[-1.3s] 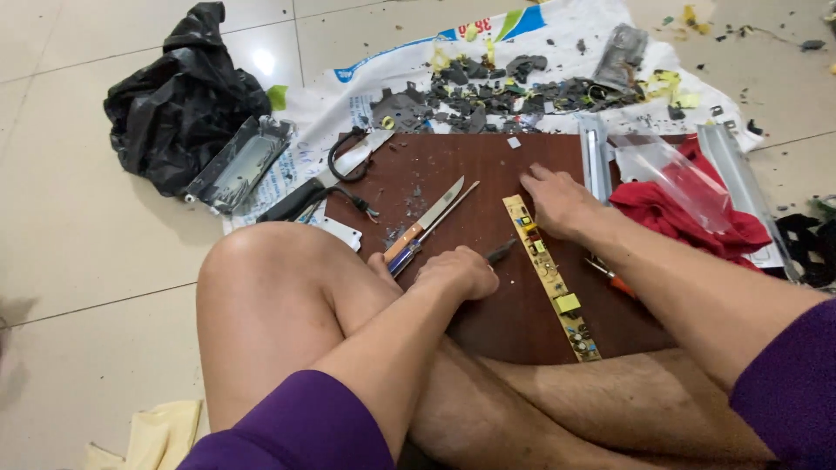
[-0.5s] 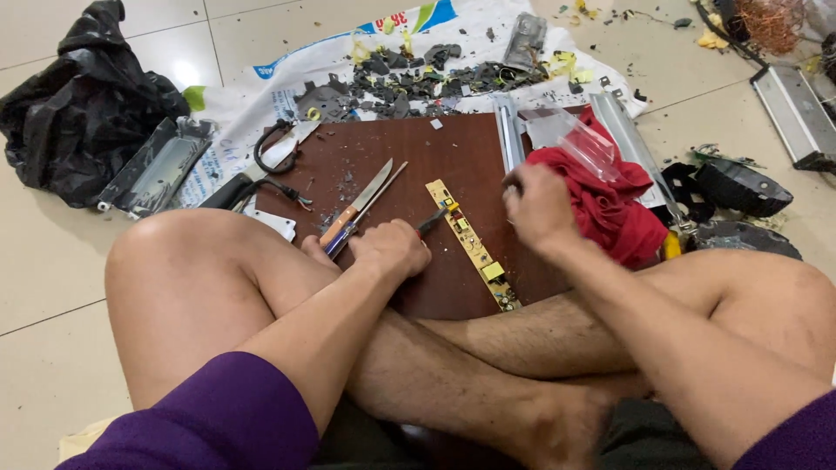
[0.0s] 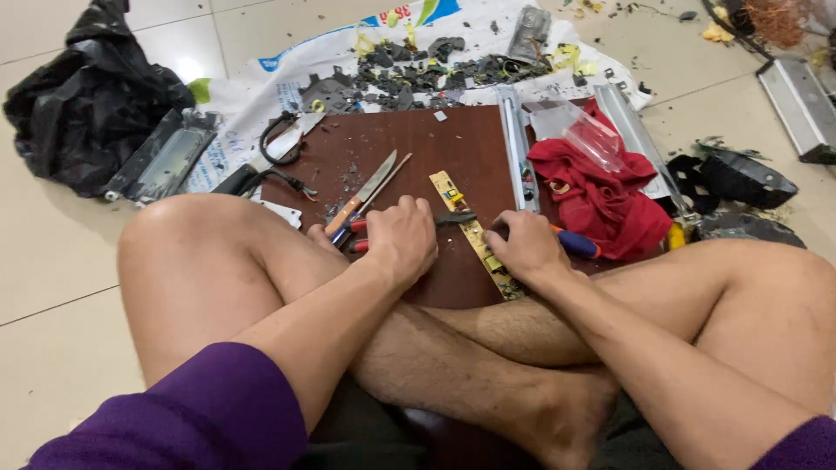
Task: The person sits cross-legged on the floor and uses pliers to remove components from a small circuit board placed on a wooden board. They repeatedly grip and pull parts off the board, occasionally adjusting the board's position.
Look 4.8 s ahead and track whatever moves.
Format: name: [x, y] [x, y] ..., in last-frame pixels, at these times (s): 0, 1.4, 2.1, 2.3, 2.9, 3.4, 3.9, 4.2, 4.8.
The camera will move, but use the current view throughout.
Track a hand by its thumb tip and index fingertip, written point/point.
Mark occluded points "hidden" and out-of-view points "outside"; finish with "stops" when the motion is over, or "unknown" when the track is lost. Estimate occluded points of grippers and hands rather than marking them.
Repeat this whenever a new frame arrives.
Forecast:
long narrow yellow circuit board: [475, 235] [474, 232] [472, 232] [471, 231] [479, 230] [479, 227] [480, 223] stops
pliers with red and black handles: [415, 225] [424, 231] [435, 251] [445, 230] [431, 228] [447, 252] [455, 245] [457, 246] [454, 261]
left hand: [422, 238]/[412, 221] [425, 225]/[422, 225] [447, 252]/[449, 257] [434, 244]/[427, 248] [431, 224]/[419, 221] [475, 261]/[451, 268] [475, 246]/[470, 256] [482, 239]/[481, 246] [477, 242]/[469, 268]
right hand: [490, 236]/[494, 231] [480, 261]/[496, 249] [481, 258]/[495, 248] [481, 257]/[495, 246] [480, 256]/[499, 247] [485, 254]/[497, 245] [487, 253]/[502, 240] [495, 245]/[508, 229] [500, 240]/[508, 241]

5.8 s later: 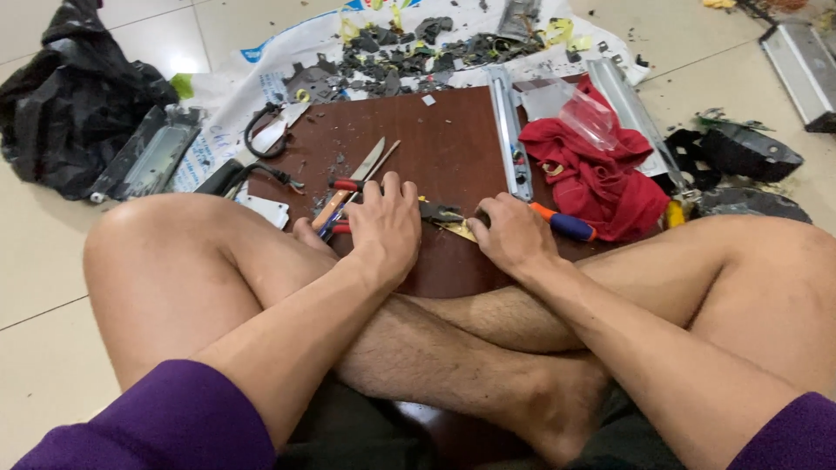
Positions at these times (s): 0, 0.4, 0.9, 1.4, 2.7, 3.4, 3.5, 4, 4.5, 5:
pliers with red and black handles: [402, 211] [397, 207] [401, 211] [405, 220] [418, 196] [411, 224] [413, 226] [430, 234] [420, 245] [419, 228]
left hand: [400, 210]/[398, 205] [397, 206]/[397, 200] [402, 207]/[398, 202] [408, 218]/[397, 219] [415, 206]/[409, 187] [412, 221]/[406, 217] [413, 220]/[409, 219] [425, 241]/[419, 253] [434, 248]/[424, 258] [425, 222]/[413, 223]
right hand: [476, 222]/[480, 220] [459, 215]/[472, 216] [472, 249]/[479, 235] [468, 255]/[479, 237] [548, 162]/[528, 176] [483, 232]/[494, 222] [479, 260]/[492, 254] [480, 256]/[489, 254] stops

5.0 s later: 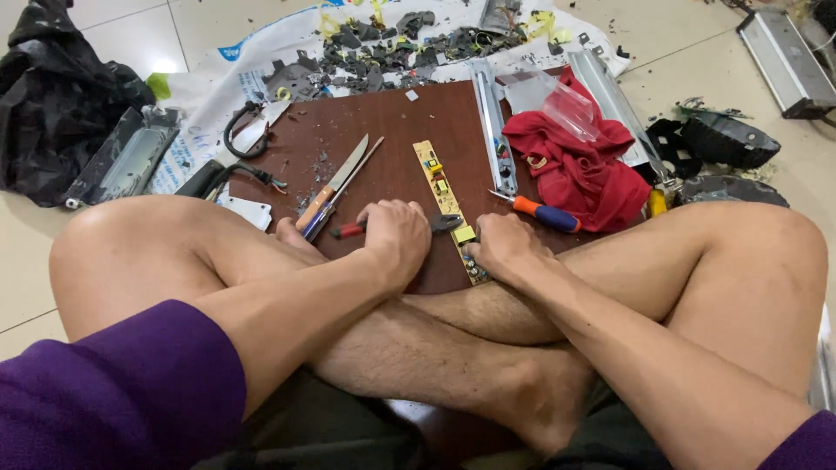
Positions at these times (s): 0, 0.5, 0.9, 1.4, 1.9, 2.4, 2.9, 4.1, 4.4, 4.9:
long narrow yellow circuit board: [451, 213] [451, 212] [456, 208] [431, 211] [432, 211] [429, 210] [434, 220] stops
pliers with red and black handles: [404, 227] [416, 237] [419, 238] [373, 213] [376, 229] [377, 221] [384, 218] [390, 223] [381, 216] [382, 213]
left hand: [410, 220]/[397, 222] [434, 244]/[426, 247] [436, 236]/[431, 247] [382, 223]/[362, 211] [377, 222]/[369, 219] [369, 216]/[367, 203] [385, 206]/[381, 205] [391, 223]/[381, 217] [382, 212]/[377, 202] [387, 200]/[374, 201]
right hand: [468, 251]/[478, 248] [477, 248]/[481, 246] [478, 242]/[481, 239] [463, 217]/[468, 215] [440, 212]/[448, 214] [443, 209]/[449, 213] [455, 252]/[470, 238] [448, 250]/[465, 237] [446, 250]/[465, 234] [456, 245]/[463, 222]

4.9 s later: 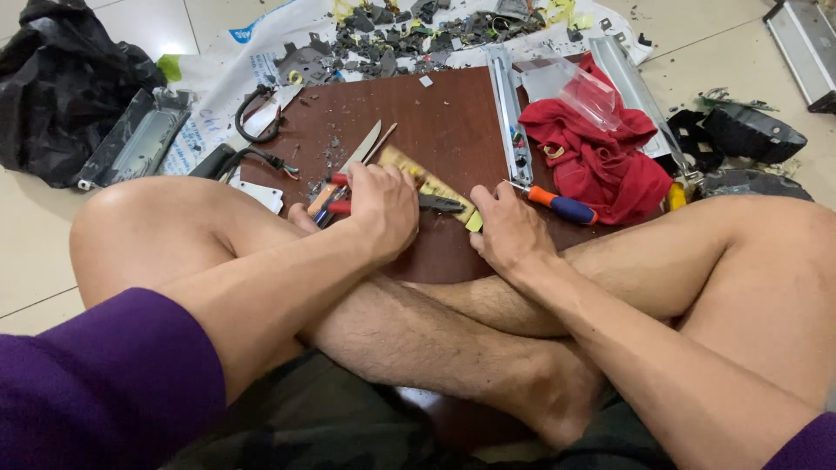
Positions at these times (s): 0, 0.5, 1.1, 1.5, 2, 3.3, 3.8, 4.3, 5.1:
long narrow yellow circuit board: [455, 205] [454, 195] [460, 187] [462, 185] [468, 183] [488, 163] [450, 202] stops
pliers with red and black handles: [400, 200] [394, 199] [403, 200] [407, 200] [413, 200] [442, 214] [429, 211] [430, 212] [409, 192]
left hand: [405, 187]/[391, 188] [395, 191]/[382, 191] [409, 206]/[396, 194] [406, 197]/[397, 195] [422, 215]/[401, 196] [485, 225]/[461, 231] [432, 229]/[419, 237] [429, 229]/[419, 239] [413, 206]/[396, 207]
right hand: [474, 234]/[481, 211] [460, 235]/[478, 229] [466, 224]/[476, 227] [463, 223]/[478, 231] [463, 221]/[479, 231] [485, 208]/[491, 210] [478, 202]/[482, 172] [481, 202]/[476, 190] [514, 169]/[519, 173]

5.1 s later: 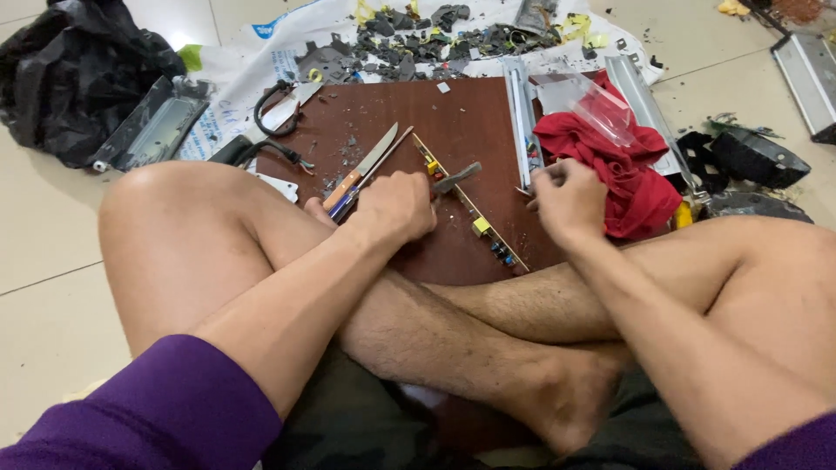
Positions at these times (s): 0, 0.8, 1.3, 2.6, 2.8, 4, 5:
long narrow yellow circuit board: [470, 205] [466, 209] [461, 209] [463, 206] [466, 200] [476, 188] [498, 168]
pliers with red and black handles: [427, 193] [415, 206] [416, 213] [405, 197] [413, 205] [422, 186] [448, 216]
left hand: [431, 208]/[413, 208] [413, 197]/[408, 196] [426, 213]/[413, 206] [419, 204]/[403, 196] [421, 206]/[406, 197] [432, 180]/[422, 180] [475, 220]/[463, 226]
right hand: [532, 177]/[535, 181] [497, 237]/[497, 233] [489, 238]/[495, 235] [489, 232]/[501, 233] [480, 243]/[503, 227] [492, 224]/[508, 208] [512, 195]/[510, 210]

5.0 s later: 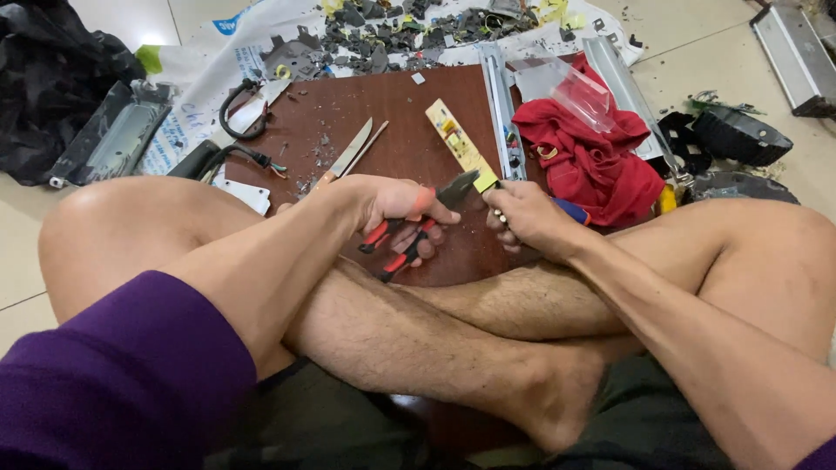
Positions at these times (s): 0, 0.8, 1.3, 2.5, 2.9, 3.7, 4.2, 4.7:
long narrow yellow circuit board: [473, 164] [456, 186] [456, 186] [440, 170] [468, 153] [473, 155] [531, 122] [586, 115]
pliers with red and black handles: [425, 217] [423, 202] [404, 194] [390, 191] [402, 223] [428, 232] [402, 199] [422, 217]
left hand: [453, 220]/[440, 226] [422, 221]/[412, 211] [405, 213]/[393, 197] [392, 202]/[378, 199] [398, 230]/[391, 232] [430, 250]/[400, 261] [394, 195]/[389, 197] [410, 236]/[396, 240]
right hand: [489, 192]/[487, 208] [541, 157]/[507, 182] [550, 152]/[521, 162] [487, 213]/[492, 204] [489, 196]/[490, 200] [488, 205]/[490, 204] [494, 108]/[478, 144] [574, 101]/[549, 139]

